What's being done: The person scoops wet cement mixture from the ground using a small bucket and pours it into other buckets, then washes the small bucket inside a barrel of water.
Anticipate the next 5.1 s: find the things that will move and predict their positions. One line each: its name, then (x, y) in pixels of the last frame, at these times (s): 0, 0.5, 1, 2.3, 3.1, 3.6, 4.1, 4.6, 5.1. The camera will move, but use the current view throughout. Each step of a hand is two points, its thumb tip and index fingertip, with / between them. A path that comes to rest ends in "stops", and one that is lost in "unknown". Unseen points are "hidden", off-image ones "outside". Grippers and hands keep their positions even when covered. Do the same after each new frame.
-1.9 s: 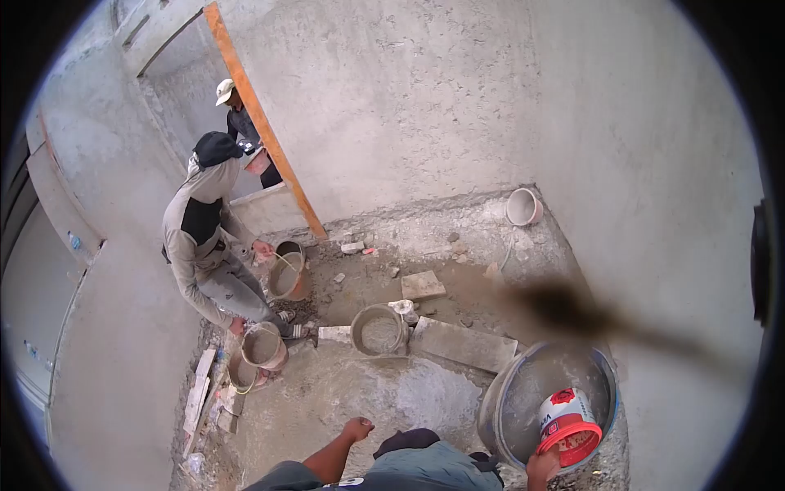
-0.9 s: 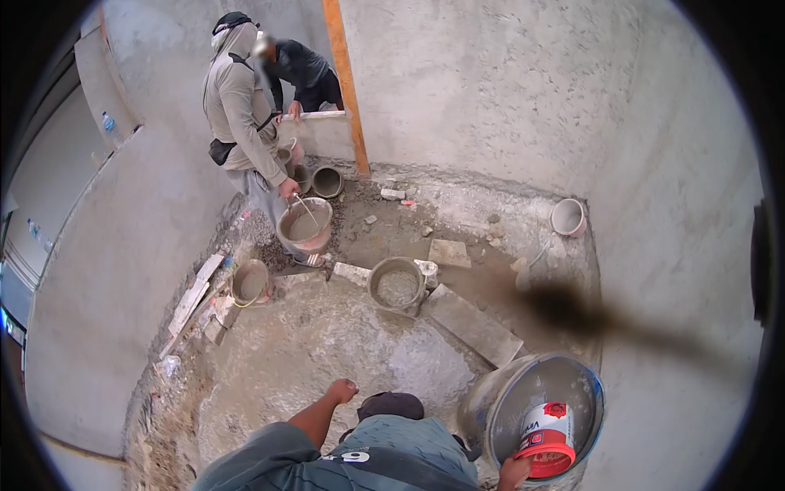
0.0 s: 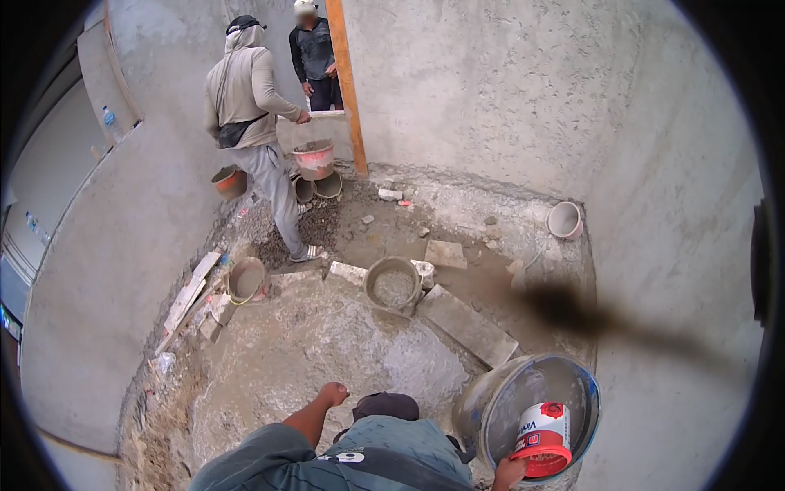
small red and white paint bucket: (542, 439) (541, 441) (543, 439) (550, 435) (547, 436) (551, 434) (554, 445) (558, 453) (578, 438)
left hand: (349, 393)/(342, 392) (349, 391)/(344, 390) (350, 389)/(345, 387) (336, 374)/(332, 379) (421, 294)/(440, 300) (523, 399)/(515, 405) (473, 417)/(475, 416) (520, 411)/(513, 405) (535, 355)/(516, 356)
right hand: (512, 455)/(522, 455) (511, 455)/(521, 456) (510, 456)/(521, 457) (514, 455)/(519, 459) (514, 451)/(520, 458) (518, 454)/(524, 455) (516, 456)/(529, 455) (523, 459)/(534, 459) (564, 481)/(565, 468)

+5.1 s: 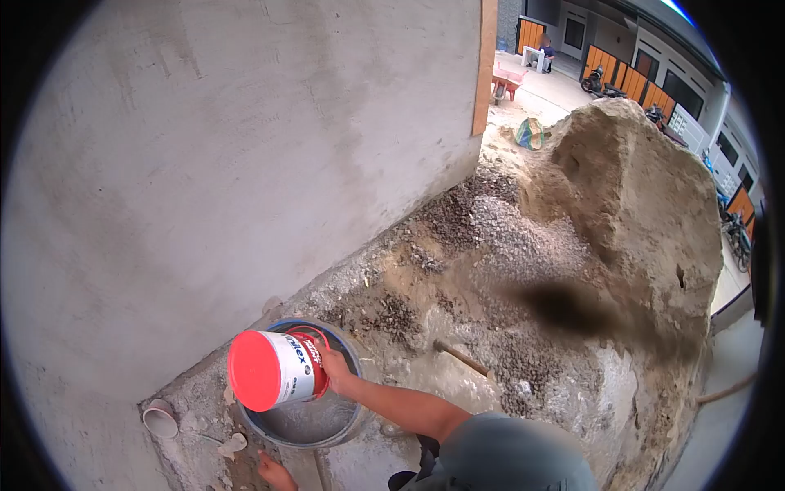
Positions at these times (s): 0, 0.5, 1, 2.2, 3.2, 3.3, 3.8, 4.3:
small red and white paint bucket: (278, 368) (450, 375) (504, 411) (557, 454) outside outside outside outside
left hand: (258, 451)/(272, 463) outside outside outside outside outside outside outside
right hand: (317, 342)/(308, 350) (493, 372)/(474, 370) (539, 407)/(526, 398) (562, 446)/(565, 433) outside outside outside outside

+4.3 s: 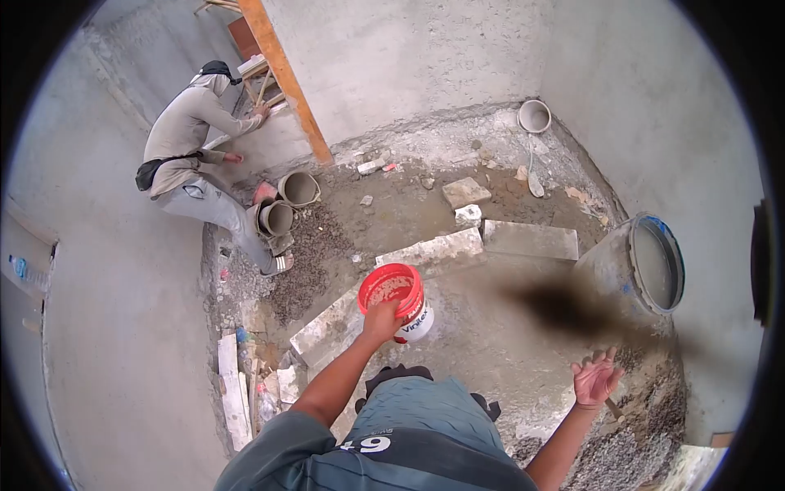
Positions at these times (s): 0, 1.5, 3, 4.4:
small red and white paint bucket: (397, 303) (337, 368) (368, 344) (484, 326)
left hand: (402, 318)/(397, 310) (342, 366)/(334, 363) (367, 343)/(360, 335) (472, 335)/(473, 338)
right hand: (591, 350)/(592, 333) (515, 448)/(511, 448) (518, 438)/(517, 436) (484, 315)/(495, 310)

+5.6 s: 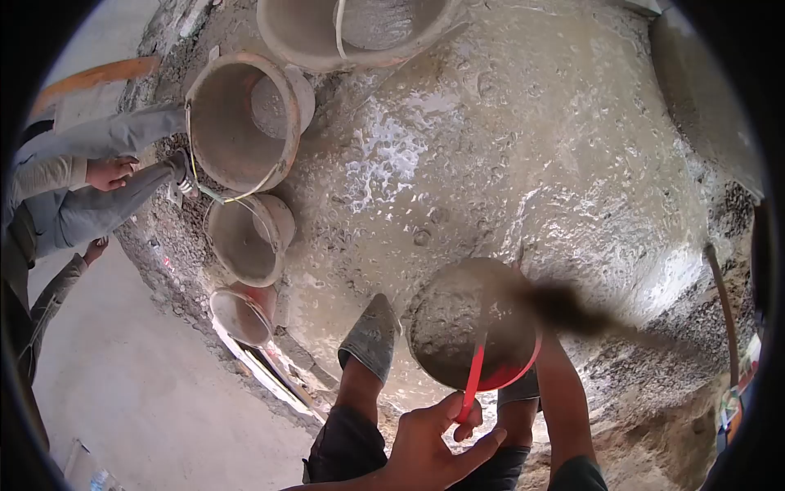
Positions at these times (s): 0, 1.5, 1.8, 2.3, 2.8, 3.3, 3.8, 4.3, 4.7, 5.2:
small red and white paint bucket: (475, 324) hidden (563, 104) (504, 154) (474, 241) (452, 312) (262, 258) (238, 181) (184, 203) (520, 345)

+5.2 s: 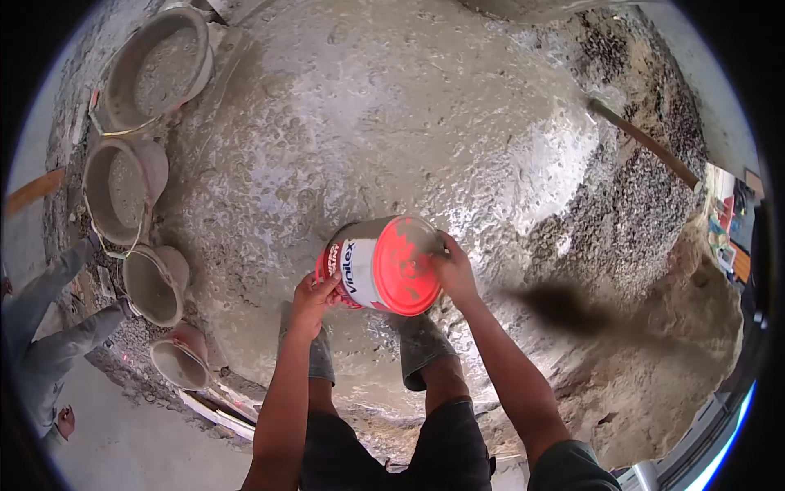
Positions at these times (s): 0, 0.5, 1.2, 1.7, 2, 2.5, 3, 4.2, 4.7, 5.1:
small red and white paint bucket: (380, 265) (508, 172) (409, 219) (322, 294) (232, 351) (152, 320) (138, 307) (369, 131) (339, 172) (334, 247)
left hand: (334, 272)/(331, 271) (483, 179)/(481, 182) (362, 261)/(364, 267) (320, 341)/(310, 336) (213, 425)/(201, 416) (119, 340)/(121, 344) (120, 302)/(124, 305) (348, 138)/(354, 141) (324, 215)/(329, 217) (319, 289)/(323, 295)
right hand: (429, 252)/(437, 232) (519, 162)/(537, 160) (416, 202)/(431, 205) (359, 256)/(352, 267) (281, 277)/(261, 290) (196, 281)/(180, 289) (138, 301)/(157, 280) (360, 100)/(388, 87) (326, 161)/(356, 141) (320, 237)/(346, 226)

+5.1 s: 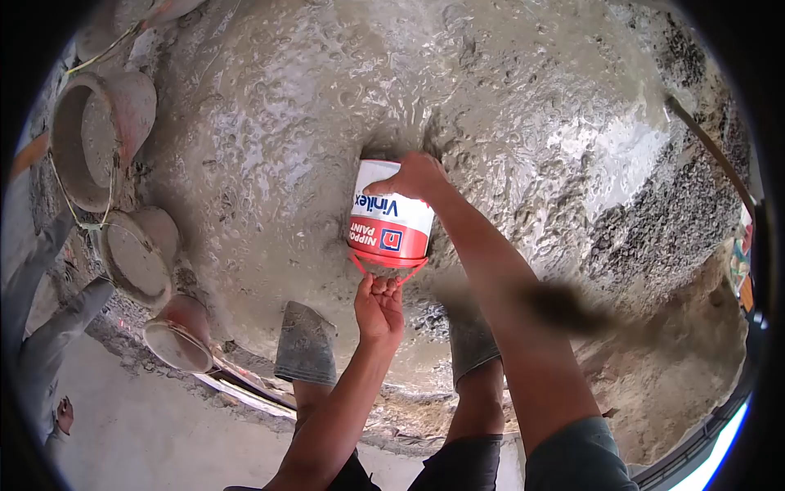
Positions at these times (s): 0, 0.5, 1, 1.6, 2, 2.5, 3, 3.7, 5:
small red and white paint bucket: (392, 211) (319, 339) (171, 392) (173, 365) (164, 392) (161, 356) (689, 426) hidden hidden
left hand: (368, 270)/(374, 280) (315, 428)/(300, 419) (165, 478)/(165, 480) (151, 387)/(161, 385) (173, 407)/(174, 395) (152, 375)/(157, 358) outside unknown
right hand: (372, 195)/(405, 181) (359, 233)/(356, 259) (205, 291)/(196, 316) (180, 324)/(196, 318) (153, 403)/(139, 384) (165, 383)/(141, 341) unknown

